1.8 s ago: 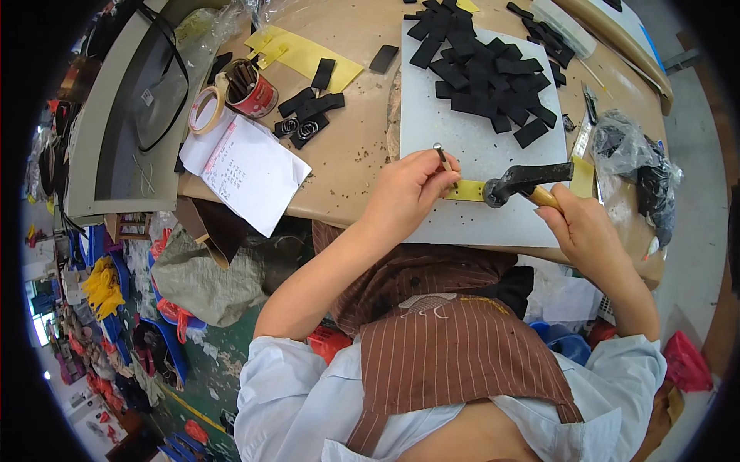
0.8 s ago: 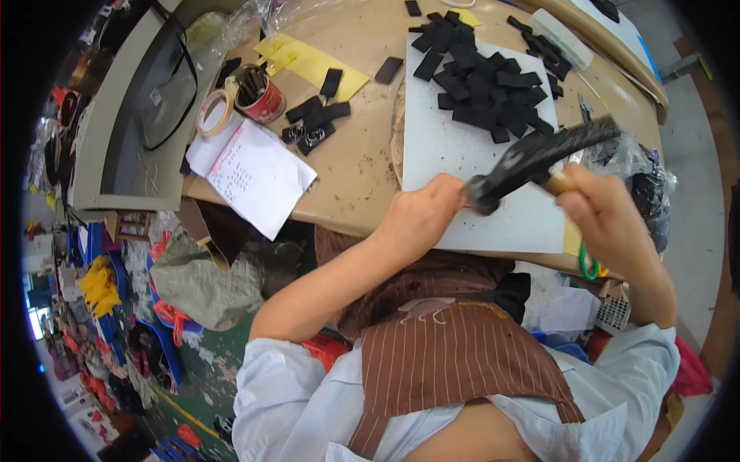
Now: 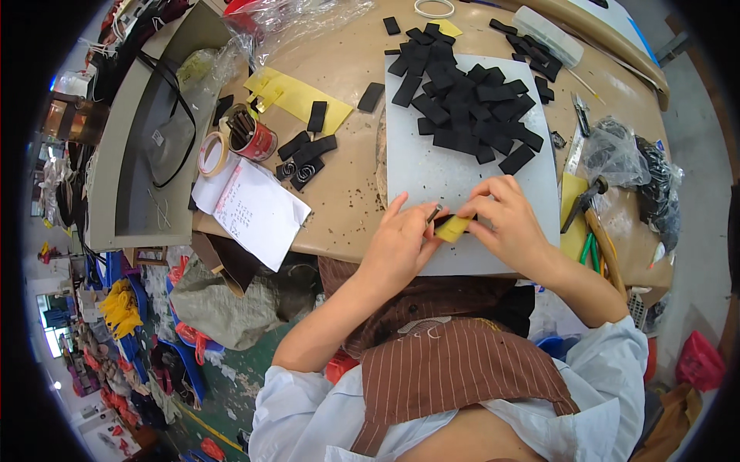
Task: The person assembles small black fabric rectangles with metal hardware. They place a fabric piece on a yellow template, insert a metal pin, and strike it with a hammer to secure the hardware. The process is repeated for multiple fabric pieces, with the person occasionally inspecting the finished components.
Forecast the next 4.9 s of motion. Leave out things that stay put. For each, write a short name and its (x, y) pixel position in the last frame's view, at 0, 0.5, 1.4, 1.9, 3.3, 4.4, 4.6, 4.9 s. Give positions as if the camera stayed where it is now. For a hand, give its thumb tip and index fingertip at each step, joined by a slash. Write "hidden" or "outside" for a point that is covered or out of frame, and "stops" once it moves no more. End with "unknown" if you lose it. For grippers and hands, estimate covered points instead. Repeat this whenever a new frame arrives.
metal hole punch pin: (434, 214) (343, 180) (348, 75) hidden (431, 223) (439, 227) stops
small yellow template with holes: (453, 228) (581, 236) (490, 165) stops
white cutting board: (473, 167) (473, 167) (445, 172) stops
black fabric rectangle: (444, 219) (383, 175) (297, 121) stops
black fabric rectangle: (371, 97) (371, 97) (372, 94) (470, 223) hidden hidden hidden hidden
left hand: (436, 241)/(429, 222) (378, 195)/(349, 197) (365, 103)/(350, 98) (456, 213)/(435, 201) (442, 255)/(418, 246) (445, 254)/(437, 238) (444, 254)/(429, 245) (444, 251)/(424, 246)
right hand: (473, 224)/(470, 209) (561, 243)/(562, 241) (489, 161)/(470, 145) (482, 132)/(469, 116) (484, 252)/(478, 219) (488, 251)/(484, 237) (488, 250)/(482, 239) (495, 176)/(501, 162)

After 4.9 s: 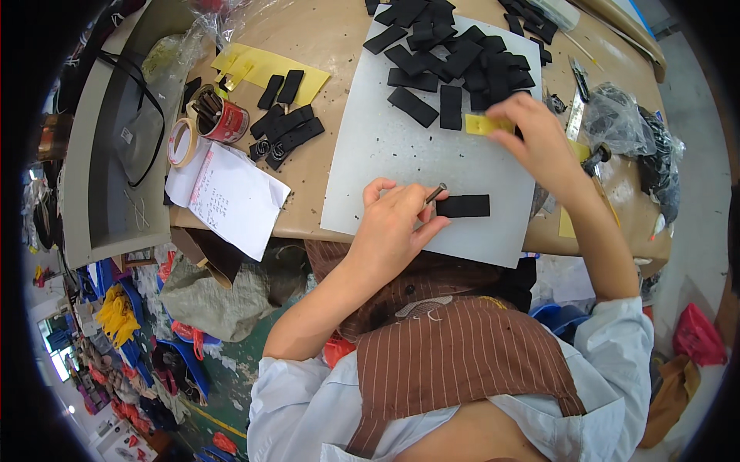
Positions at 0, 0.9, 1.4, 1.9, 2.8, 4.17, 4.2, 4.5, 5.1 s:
hammer with wooden handle: (600, 173) (600, 173) (600, 173) (600, 173) (603, 184) (655, 167) (678, 164) (601, 179) (537, 212)
metal hole punch pin: (435, 194) (436, 192) (441, 194) (440, 200) (473, 176) (475, 183) (478, 183) (477, 185) (434, 176)
small yellow template with holes: (489, 125) (463, 206) (464, 206) (462, 208) (480, 211) stops
left hand: (441, 223)/(419, 219) (442, 224)/(419, 219) (440, 222)/(425, 216) (440, 222)/(441, 204) (478, 195)/(471, 190) (480, 197)/(464, 196) (483, 199)/(466, 198) (482, 201)/(461, 194) (447, 189)/(442, 187)
right hand: (493, 139)/(499, 125) (464, 205)/(466, 200) (498, 201)/(497, 185) (488, 223)/(485, 214) (604, 187)/(609, 180) (663, 181)/(641, 174) (682, 182)/(657, 170) (592, 191)/(594, 185) (531, 225)/(535, 212)

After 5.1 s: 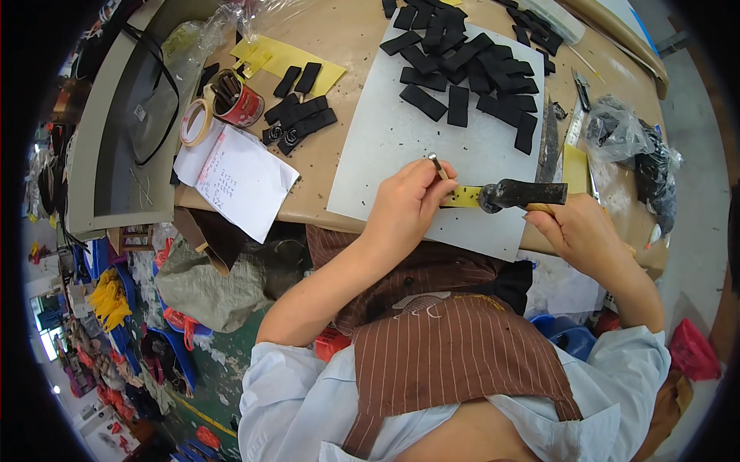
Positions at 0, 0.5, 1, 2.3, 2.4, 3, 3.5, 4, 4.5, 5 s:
hammer with wooden handle: (535, 204) (593, 197) (597, 189) (589, 182) (589, 182) (589, 182) (579, 198) (671, 124) (618, 174) (599, 178)
metal hole punch pin: (439, 169) hidden hidden (358, 142) (376, 149) (270, 129) (412, 149) (441, 163) (451, 161) (428, 97)
small yellow template with holes: (465, 196) (465, 196) (465, 196) (517, 166) (520, 162) (494, 143) stops
black fabric rectangle: hidden hidden hidden (438, 179) (438, 179) (438, 179) (436, 178) (442, 177) (445, 176) (324, 129)
black fabric rectangle: hidden hidden hidden (421, 141) (434, 155) (297, 115) stops
left hand: (451, 181)/(446, 180) (463, 197)/(449, 191) (468, 205)/(446, 199) (416, 171)/(376, 167) (421, 177)/(386, 169) (319, 135)/(308, 139) (422, 166)/(417, 161) (438, 175)/(426, 171) (437, 180)/(428, 172) (410, 122)/(418, 91)
right hand: (529, 219)/(534, 208) (686, 170)/(653, 154) (635, 194)/(617, 170) (524, 176)/(522, 169) (527, 172)/(525, 164) (558, 161)/(558, 133) (590, 207)/(593, 206) (656, 152)/(617, 146) (617, 186)/(619, 191) (527, 154)/(537, 139)

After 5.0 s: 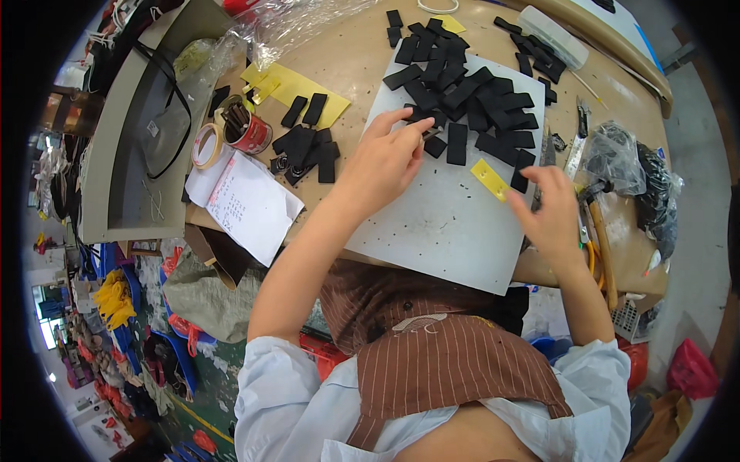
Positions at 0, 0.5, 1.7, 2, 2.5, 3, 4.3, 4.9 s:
metal hole punch pin: (428, 134) (470, 204) (437, 204) (436, 202) (439, 195) (442, 198) (423, 165) (475, 184)
small yellow template with holes: (491, 180) (491, 180) (491, 180) (491, 180) (481, 181) (461, 213) (463, 210) (456, 223)
black fabric rectangle: (430, 142) (469, 217) hidden hidden hidden hidden hidden hidden
black fabric rectangle: (523, 171) (548, 163) (463, 216) (462, 218) (465, 216) (443, 216) stops
left hand: (410, 158)/(418, 128) (459, 230)/(451, 212) (440, 232)/(427, 219) (441, 231)/(425, 218) (443, 228)/(423, 217) (444, 232)/(428, 217) (437, 189)/(441, 180) (479, 204)/(474, 197)
right hand: (524, 189)/(535, 174) (554, 185)/(559, 163) (487, 233)/(488, 195) (486, 237)/(484, 219) (489, 189)/(498, 182) (469, 210)/(472, 211) (488, 231)/(485, 225) (608, 231)/(615, 226)

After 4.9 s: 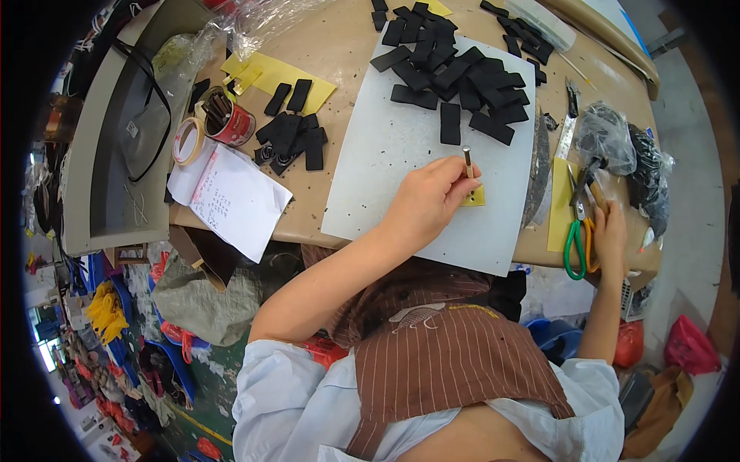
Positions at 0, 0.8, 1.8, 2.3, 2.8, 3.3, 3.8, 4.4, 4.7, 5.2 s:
hammer with wooden handle: (597, 194) (716, 142) (524, 197) (641, 119) (578, 161) (583, 184) stops
metal hole punch pin: (468, 163) (480, 171) (444, 166) (437, 173) (441, 172) (455, 180) (315, 128) (360, 93) (379, 80) (390, 118)
small yellow template with holes: (472, 196) (472, 196) (472, 196) (472, 196) (472, 196) (476, 167) (461, 151) (441, 154) (431, 156) (417, 159)
black fabric rectangle: (438, 195) (438, 195) (438, 195) (438, 195) (438, 195) (438, 195) (359, 136) (292, 94) stops
black fabric rectangle: (450, 124) (450, 124) (450, 124) (450, 124) (450, 124) (450, 124) (450, 124) (443, 108) (408, 118) (437, 144)
left hand: (474, 183)/(469, 176) (483, 191)/(471, 183) (449, 183)/(441, 182) (452, 191)/(439, 183) (448, 182)/(436, 179) (445, 206)/(448, 175) (358, 155)/(332, 154) (430, 122)/(420, 100) (390, 121)/(374, 107) (423, 170)/(398, 150)
right hand: (600, 209)/(606, 203) (723, 166)/(693, 153) (537, 224)/(553, 222) (649, 164)/(624, 154) (579, 192)/(581, 191) (552, 185)/(555, 163) (456, 165)/(473, 147) (465, 195)/(464, 190) (444, 169)/(444, 161) (507, 151)/(509, 132)

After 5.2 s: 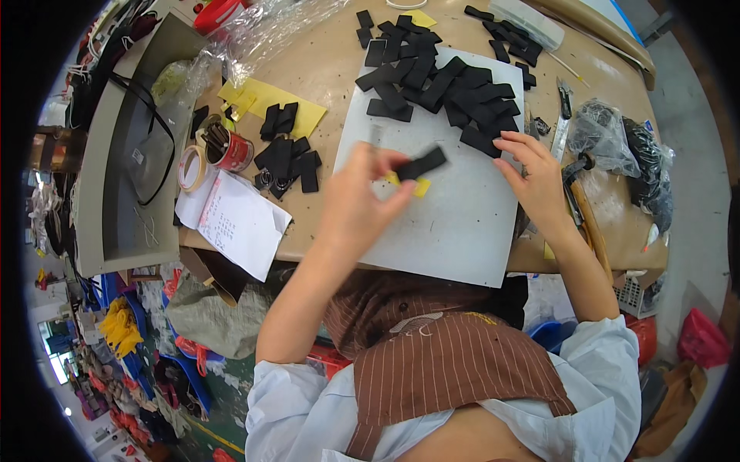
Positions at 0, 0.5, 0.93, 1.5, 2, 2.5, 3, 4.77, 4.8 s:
metal hole punch pin: (375, 141) (410, 204) (427, 197) (425, 199) (440, 227) (450, 228) (445, 229) (435, 205) (429, 196)
small yellow template with holes: (410, 184) (410, 184) (410, 184) (410, 184) (410, 184) (410, 184) (424, 172) (454, 215) (456, 216)
black fabric rectangle: (421, 163) (457, 213) (455, 214) (453, 216) (454, 215) (457, 216) (456, 214) (432, 215) (432, 216)
left hand: (411, 188)/(384, 172) (431, 240)/(404, 227) (436, 228)/(421, 213) (434, 228)/(415, 218) (426, 233)/(433, 222) (429, 231)/(434, 223) (426, 230)/(427, 227) (433, 227)/(420, 215) (432, 222)/(421, 211)
right hand: (497, 162)/(497, 142) (485, 224)/(476, 188) (480, 230)/(468, 190) (497, 225)/(478, 221) (491, 229)/(479, 217) (478, 227)/(474, 203) (421, 175)/(429, 173) (480, 230)/(475, 222) (480, 230)/(475, 222)

